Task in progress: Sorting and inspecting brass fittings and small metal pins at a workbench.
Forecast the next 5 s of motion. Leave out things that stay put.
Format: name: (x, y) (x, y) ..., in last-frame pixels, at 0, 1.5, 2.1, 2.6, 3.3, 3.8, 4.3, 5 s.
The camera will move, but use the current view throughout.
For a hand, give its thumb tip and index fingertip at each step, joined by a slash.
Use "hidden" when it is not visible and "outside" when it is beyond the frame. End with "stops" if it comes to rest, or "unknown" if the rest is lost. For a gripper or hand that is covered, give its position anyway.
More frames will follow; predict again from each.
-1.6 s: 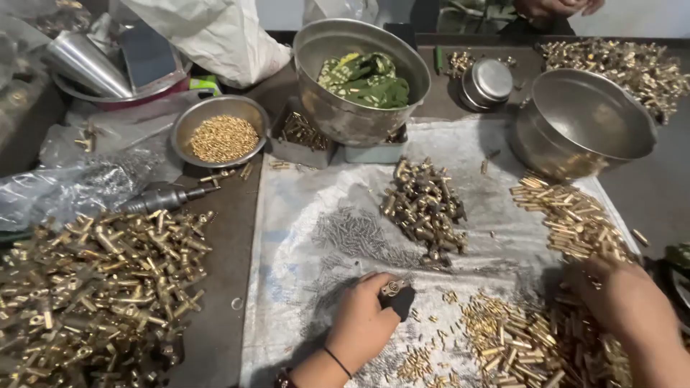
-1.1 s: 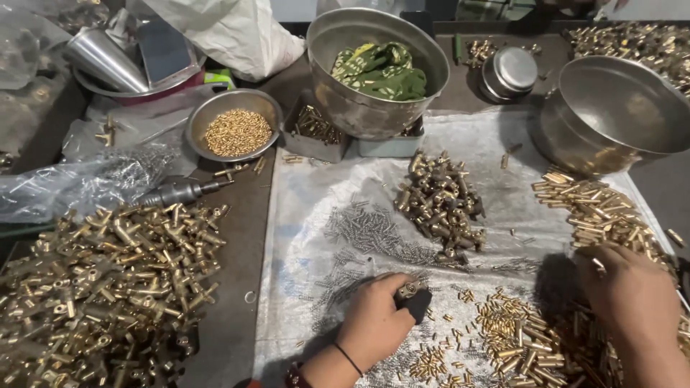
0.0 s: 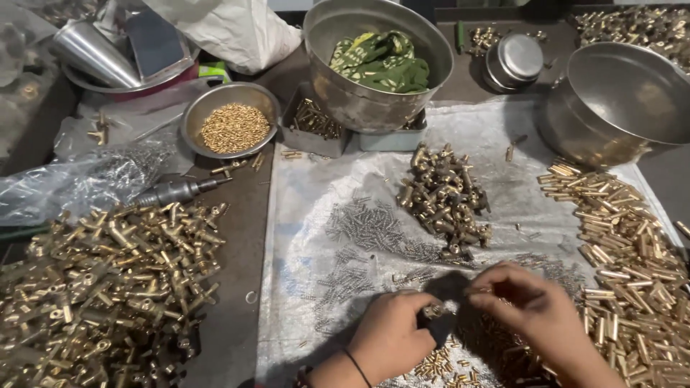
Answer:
brass fitting: (433, 313) (418, 307) (401, 301) (410, 300) (463, 260) hidden hidden hidden
brass fitting: hidden hidden hidden hidden hidden (452, 271) (379, 267) (417, 302)
left hand: (429, 333)/(438, 309) (420, 284)/(431, 313) (395, 268)/(416, 307) (402, 270)/(405, 295) (420, 287)/(428, 305) (424, 297)/(435, 289) (396, 277)/(399, 261) (425, 320)/(424, 291)
right hand: (477, 301)/(477, 290) (477, 283)/(475, 272) (471, 334)/(452, 308) (431, 316)/(429, 297) (478, 271)/(476, 260) (471, 295)/(466, 264) (463, 299)/(454, 282) (446, 306)/(445, 292)

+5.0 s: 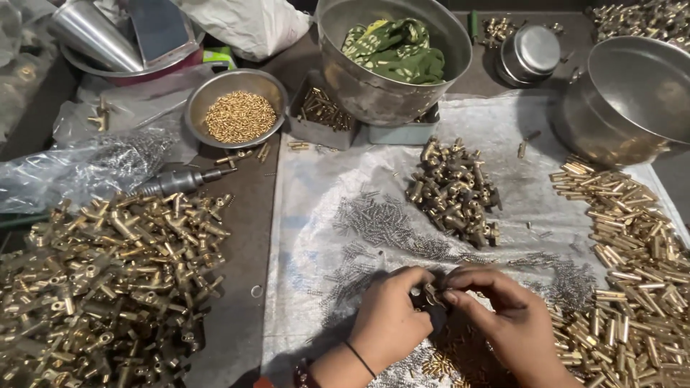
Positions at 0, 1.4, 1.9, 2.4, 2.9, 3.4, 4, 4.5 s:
brass fitting: (427, 295) (430, 294) (432, 302) (439, 311) (420, 301) (408, 286) (414, 296) (467, 225)
left hand: (435, 314)/(434, 285) (446, 305)/(432, 287) (440, 319)/(439, 297) (441, 332)/(445, 330) (433, 273)/(441, 297) (406, 262)/(424, 293) (406, 279)/(420, 287) (417, 272)/(421, 296)
right hand: (456, 300)/(455, 286) (588, 258)/(598, 241) (464, 291)/(459, 283) (462, 311)/(459, 295) (487, 298)/(485, 284) (458, 301)/(454, 282) (433, 309)/(432, 289) (474, 240)/(473, 217)

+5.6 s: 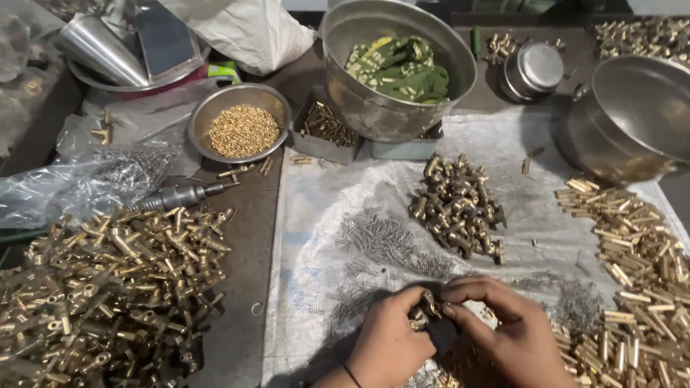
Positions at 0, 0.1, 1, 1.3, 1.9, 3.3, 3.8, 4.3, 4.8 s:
brass fitting: (428, 305) (431, 308) (428, 286) (437, 307) (439, 325) (422, 315) (411, 314) (422, 302) (429, 323)
left hand: (452, 323)/(441, 295) (456, 329)/(442, 302) (437, 303)/(440, 307) (448, 319)/(447, 306) (456, 335)/(447, 319) (426, 284)/(441, 309) (415, 283)/(428, 304) (410, 277)/(421, 293) (430, 292)/(439, 308)
right hand: (453, 315)/(449, 300) (455, 316)/(455, 304) (610, 272)/(619, 266) (611, 279)/(616, 272) (484, 314)/(479, 298) (494, 326)/(486, 302) (441, 324)/(437, 302) (451, 316)/(451, 302) (456, 334)/(455, 315)

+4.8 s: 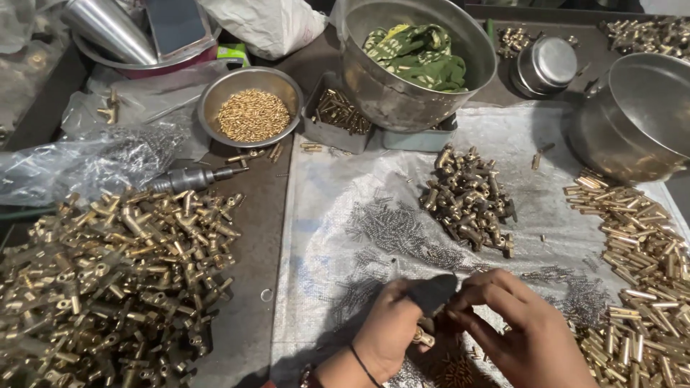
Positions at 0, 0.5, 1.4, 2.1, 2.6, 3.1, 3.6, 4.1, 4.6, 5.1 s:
brass fitting: hidden hidden (429, 294) (445, 301) (454, 319) (458, 326) (448, 299) (459, 312) (457, 329) (431, 305)
left hand: (439, 284)/(447, 301) (193, 230)/(170, 208) (446, 300)/(442, 286) (451, 306)/(465, 287) (455, 337)/(460, 323) (463, 345)/(465, 327) (468, 313)/(469, 307) (471, 326)/(467, 318) (472, 348)/(462, 337) (428, 274)/(441, 308)
right hand: (464, 326)/(463, 308) (523, 294)/(524, 292) (503, 248)/(511, 238) (475, 275)/(475, 260) (470, 327)/(470, 313) (473, 331)/(473, 322) (609, 255)/(620, 249) (579, 264)/(580, 247) (483, 321)/(474, 307) (512, 320)/(502, 299)

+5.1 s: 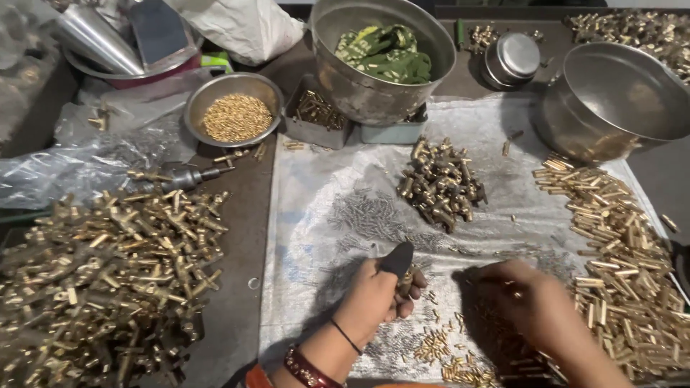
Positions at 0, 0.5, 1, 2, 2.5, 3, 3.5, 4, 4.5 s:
brass fitting: (408, 282) (407, 287) (410, 287) (479, 208) (485, 200) stops
brass fitting: hidden hidden hidden hidden hidden (389, 270) (419, 290) stops
left hand: (407, 256)/(420, 287) (402, 260)/(417, 295) (405, 260)/(415, 285) (413, 263)/(416, 294) (425, 284)/(436, 284) (403, 285)/(409, 261) (432, 303)/(428, 284) (431, 302)/(427, 284) (436, 298)/(438, 291)
right hand: (489, 297)/(480, 278) (472, 278)/(472, 267) (431, 303)/(427, 282) (472, 219)/(477, 201) (474, 214)/(485, 205) (443, 287)/(434, 266) (449, 305)/(440, 291) (476, 271)/(472, 254) (582, 238)/(585, 225)

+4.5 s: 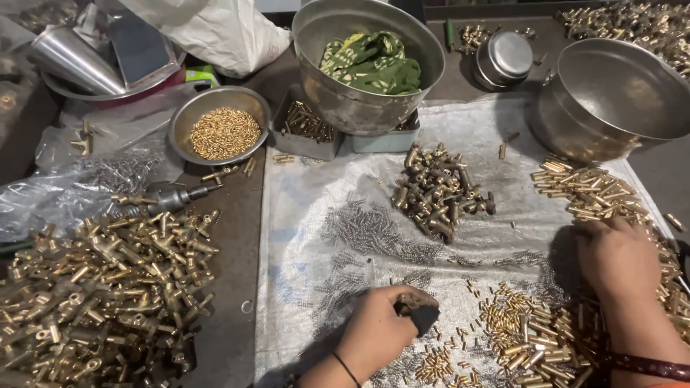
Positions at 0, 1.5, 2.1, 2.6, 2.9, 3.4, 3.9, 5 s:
brass fitting: (415, 302) (397, 305) (401, 303) (406, 310) (410, 312) (467, 209) hidden hidden
brass fitting: hidden hidden hidden hidden hidden hidden (406, 286) (421, 298)
left hand: (433, 313)/(435, 305) (394, 262)/(414, 306) (395, 271)/(413, 305) (400, 288)/(410, 293) (409, 283)/(423, 309) (423, 300)/(428, 299) (425, 300)/(407, 288) (435, 307)/(435, 295)
right hand: (582, 239)/(585, 226) (449, 323)/(438, 299) (451, 312)/(447, 294) (429, 318)/(425, 302) (430, 315)/(434, 303) (475, 219)/(481, 209) (473, 280)/(468, 261) (595, 260)/(602, 247)

